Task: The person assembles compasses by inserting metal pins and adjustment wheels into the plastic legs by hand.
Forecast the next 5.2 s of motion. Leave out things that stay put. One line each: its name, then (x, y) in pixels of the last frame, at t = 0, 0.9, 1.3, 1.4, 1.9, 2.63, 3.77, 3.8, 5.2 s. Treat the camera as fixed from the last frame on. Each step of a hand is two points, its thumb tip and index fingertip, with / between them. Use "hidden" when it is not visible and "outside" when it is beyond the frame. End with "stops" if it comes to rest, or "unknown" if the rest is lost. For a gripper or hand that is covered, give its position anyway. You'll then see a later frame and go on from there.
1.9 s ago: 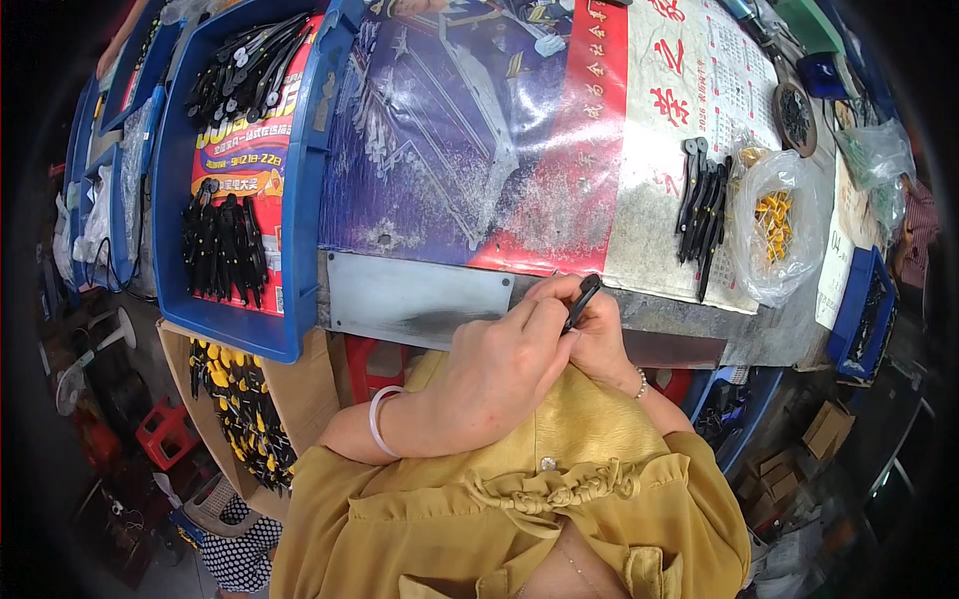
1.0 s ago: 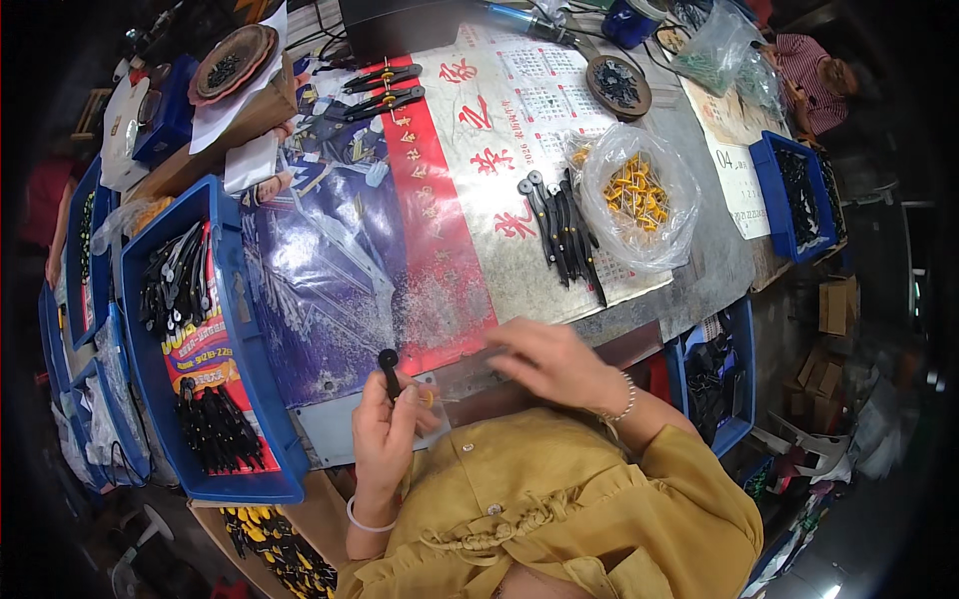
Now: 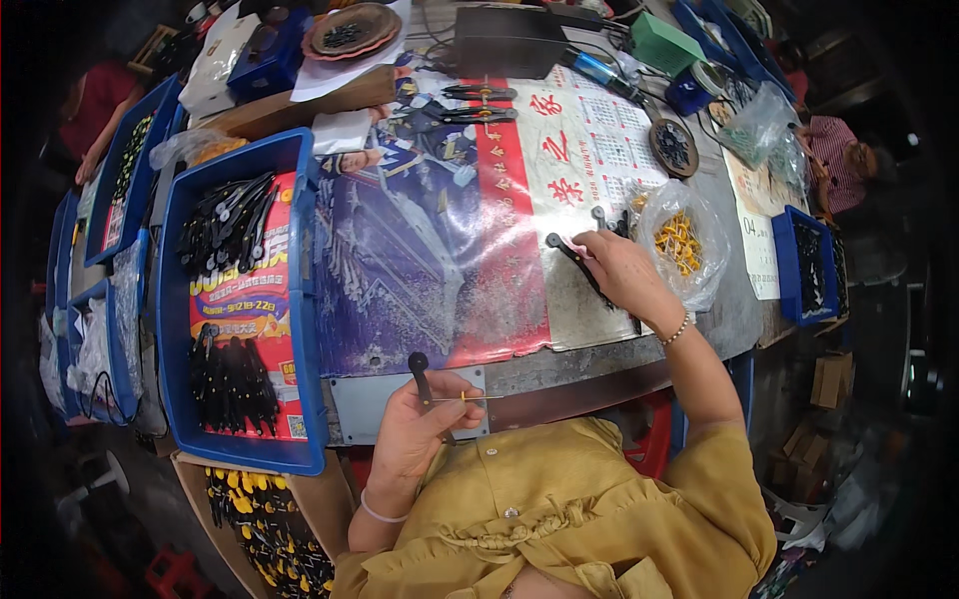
black compass leg with metal pin and yellow wheel: (429, 401) (448, 398) (483, 396) (489, 399) (527, 424) (493, 395) (475, 398) (474, 397) (504, 405)
black plastic compass leg: (581, 267) (558, 271) (564, 333) (565, 339) (574, 352) (537, 363) (545, 365) (548, 365) (575, 376)
left hand: (460, 404)/(462, 386) (473, 388)/(483, 372) (526, 393)/(525, 367) (535, 398)/(536, 372) (546, 413)/(551, 379) (518, 394)/(525, 379) (522, 390)/(524, 372) (521, 387)/(526, 372) (542, 410)/(548, 386)
right hand: (589, 257)/(582, 240) (559, 310)/(558, 292) (576, 343)/(546, 341) (579, 350)/(548, 347) (580, 371)/(554, 364) (543, 356)/(530, 345) (540, 396)/(532, 390) (543, 396)/(535, 390) (571, 365)/(565, 369)

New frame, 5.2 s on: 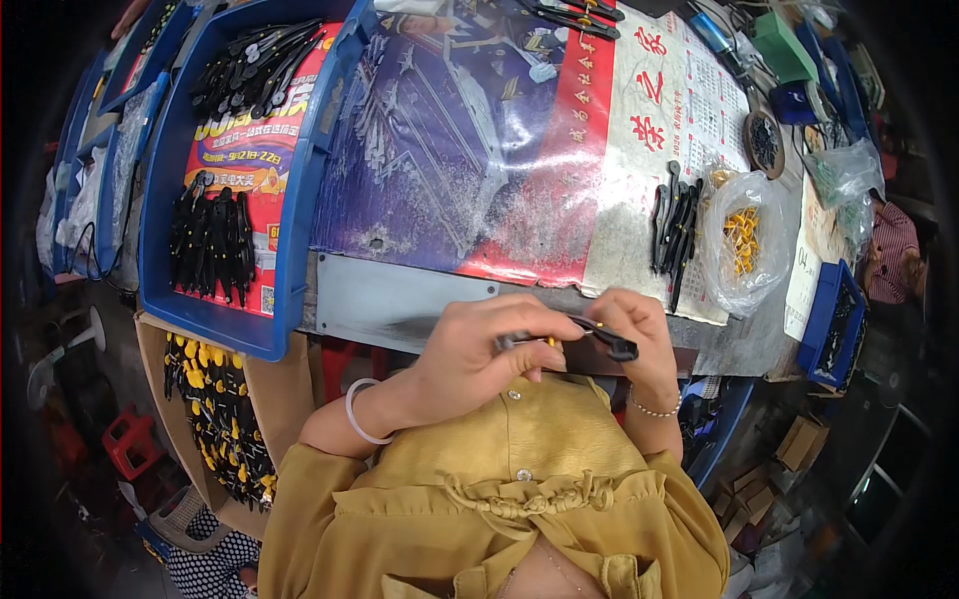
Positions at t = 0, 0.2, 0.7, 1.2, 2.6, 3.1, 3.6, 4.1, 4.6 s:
black compass leg with metal pin and yellow wheel: (512, 340) (555, 384) (546, 365) (524, 339) (397, 423) (560, 394) (567, 424) (580, 424) (559, 380)
black plastic compass leg: (598, 331) (595, 321) (622, 307) (636, 317) (584, 341) (639, 311) (643, 319) (641, 324) (595, 305)
left hand: (556, 360)/(572, 334) (563, 369)/(584, 346) (574, 352)/(585, 322) (561, 352)/(577, 331) (498, 357)/(505, 324) (581, 381)/(605, 350) (573, 386)/(602, 355) (562, 371)/(596, 350) (557, 356)/(580, 329)
right hand: (597, 317)/(588, 319) (601, 334)/(579, 331) (602, 332)/(590, 305) (653, 323)/(615, 308) (585, 347)/(575, 341) (637, 339)/(602, 327) (639, 342)/(607, 327) (628, 347)/(598, 328) (606, 307)/(589, 294)

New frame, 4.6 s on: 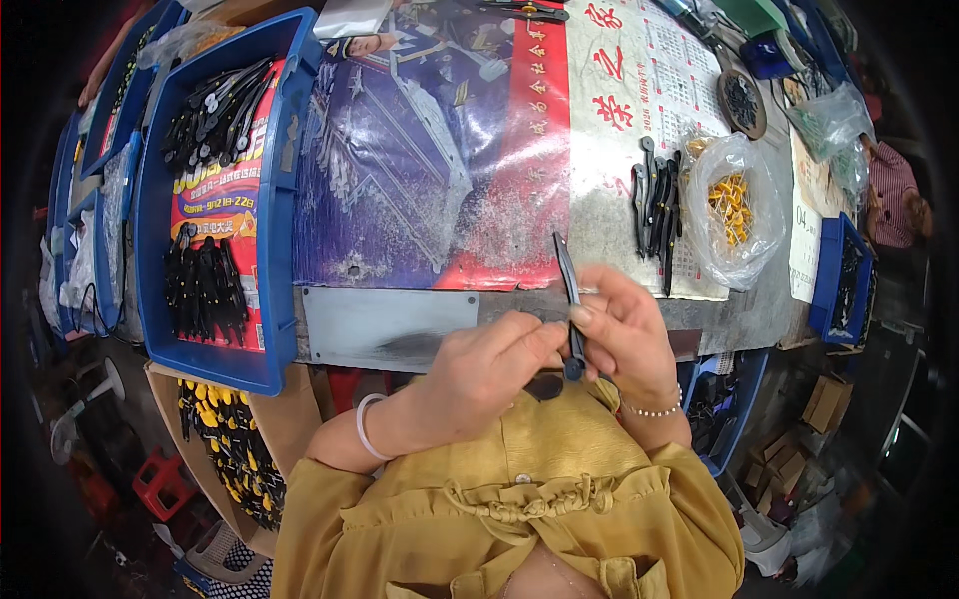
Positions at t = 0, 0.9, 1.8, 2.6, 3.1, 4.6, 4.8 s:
black compass leg with metal pin and yellow wheel: (544, 385) (428, 307) hidden (591, 373) (595, 395) (596, 405) (598, 406)
black plastic compass leg: (572, 304) (490, 310) (526, 309) (588, 281) (578, 310) (603, 311) (606, 311)
left hand: (541, 360)/(558, 331) (471, 333)/(477, 323) (541, 351)/(535, 235) (546, 388)/(537, 356) (553, 404)/(558, 372) (566, 408)/(551, 388) (572, 408)/(560, 386)
right hand: (583, 305)/(565, 292) (508, 356)/(534, 345) (525, 336)/(523, 299) (642, 394)/(605, 263) (582, 428)/(593, 305) (661, 398)/(630, 277) (638, 445)/(635, 267)

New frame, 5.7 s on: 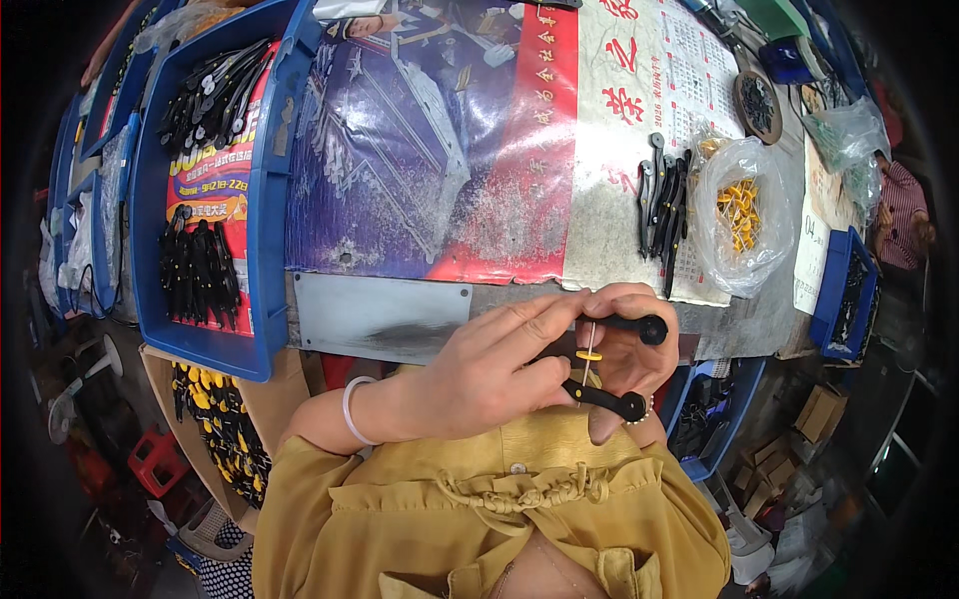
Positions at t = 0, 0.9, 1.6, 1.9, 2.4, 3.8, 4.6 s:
black compass leg with metal pin and yellow wheel: (584, 394) (586, 379) (582, 338) (567, 331) (573, 332) (537, 286) (557, 353)
black plastic compass leg: (599, 320) (594, 351) (560, 316) (544, 320) (549, 325) (512, 283) (531, 312)
left hand: (559, 399)/(549, 363) (556, 380)/(558, 348) (549, 360)/(548, 319) (531, 355)/(524, 287) (536, 327)/(569, 318) (517, 313)/(526, 305) (527, 341)/(532, 340)
right hand: (591, 452)/(622, 302) (581, 432)/(600, 340) (621, 318)/(591, 281) (588, 292)/(561, 279) (589, 280)/(557, 283) (533, 328)/(548, 328) (566, 349)/(579, 250)

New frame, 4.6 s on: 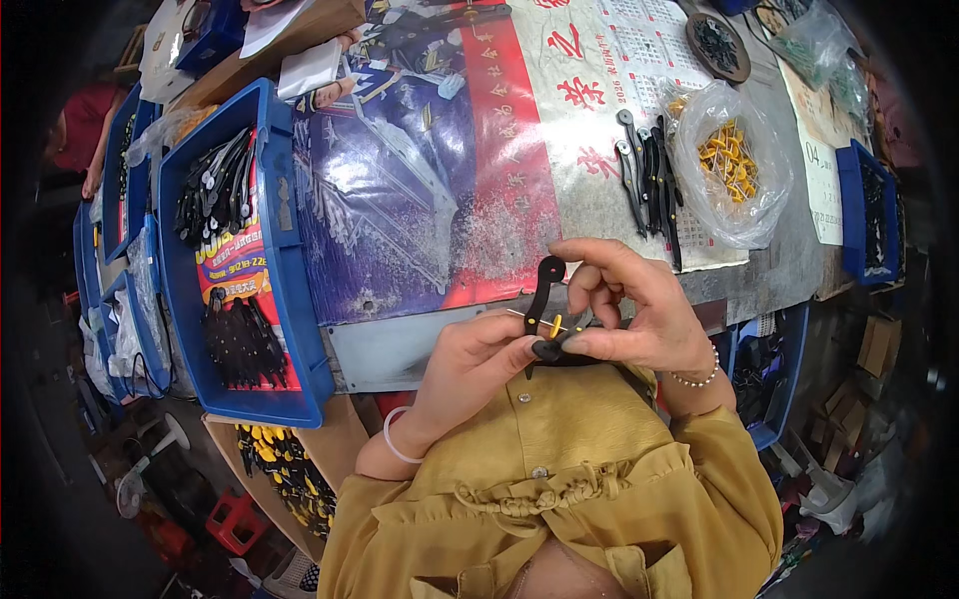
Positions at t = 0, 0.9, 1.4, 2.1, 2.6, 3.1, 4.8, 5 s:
black compass leg with metal pin and yellow wheel: (566, 352) (550, 353) (588, 339) (583, 332) (588, 351) (578, 328) (572, 318) (573, 311)
black plastic compass leg: (533, 319) (524, 314) (537, 334) (532, 326) (546, 348) (532, 338) (548, 324) (547, 316)
left hand: (538, 347)/(545, 345) (527, 342)/(539, 330) (539, 362)/(547, 340) (534, 353)/(545, 332) (542, 371)/(550, 355) (537, 365)/(557, 349) (545, 337)/(588, 298) (542, 330)/(584, 295)
right hand: (571, 347)/(562, 251) (545, 367)/(551, 320) (567, 313)/(551, 273) (560, 306)/(533, 238) (581, 339)/(559, 297) (536, 281)/(542, 279) (533, 275)/(534, 272) (532, 266)/(534, 264)

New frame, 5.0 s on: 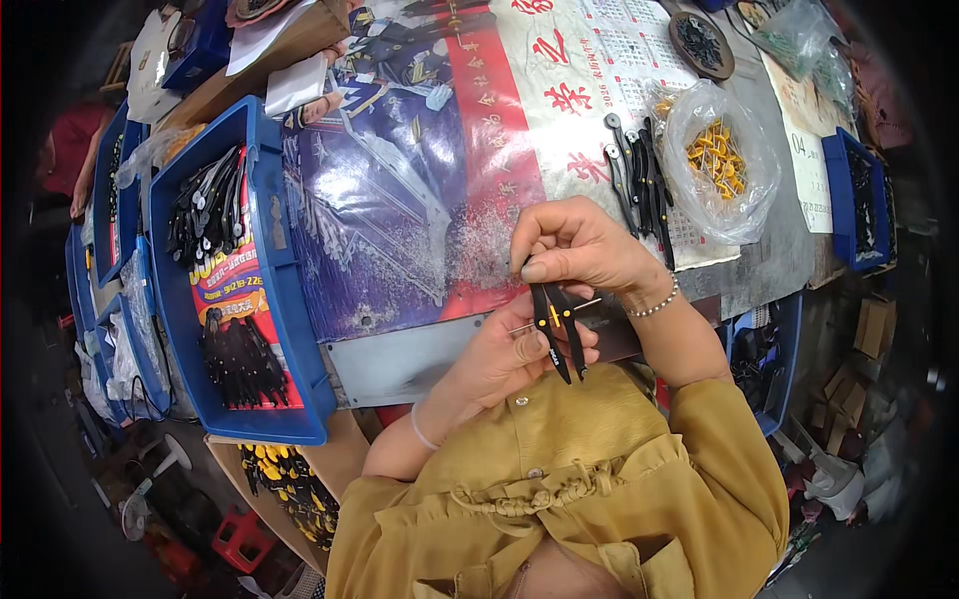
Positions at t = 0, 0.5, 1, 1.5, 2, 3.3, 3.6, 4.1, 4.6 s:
black compass leg with metal pin and yellow wheel: (569, 316) (523, 308) (542, 311) (540, 309) (526, 303) (521, 291) (519, 287) (488, 281) (461, 292)
black plastic compass leg: (544, 322) (527, 300) (517, 310) (517, 310) (524, 297) (502, 295) (500, 292) (469, 280) (436, 295)
left hand: (540, 336)/(579, 298) (533, 333)/(536, 300) (537, 340)/(562, 324) (515, 328)/(564, 323) (523, 327)/(535, 304) (525, 322)/(534, 302) (522, 319)/(532, 301) (502, 326)/(510, 321) (473, 341)/(482, 337)
right hand: (528, 274)/(528, 271) (507, 259)/(538, 255) (545, 262)/(513, 266) (543, 258)/(513, 262) (509, 260)/(520, 262) (491, 231)/(482, 250) (495, 239)/(489, 246) (478, 284)/(502, 288) (446, 317)/(462, 313)

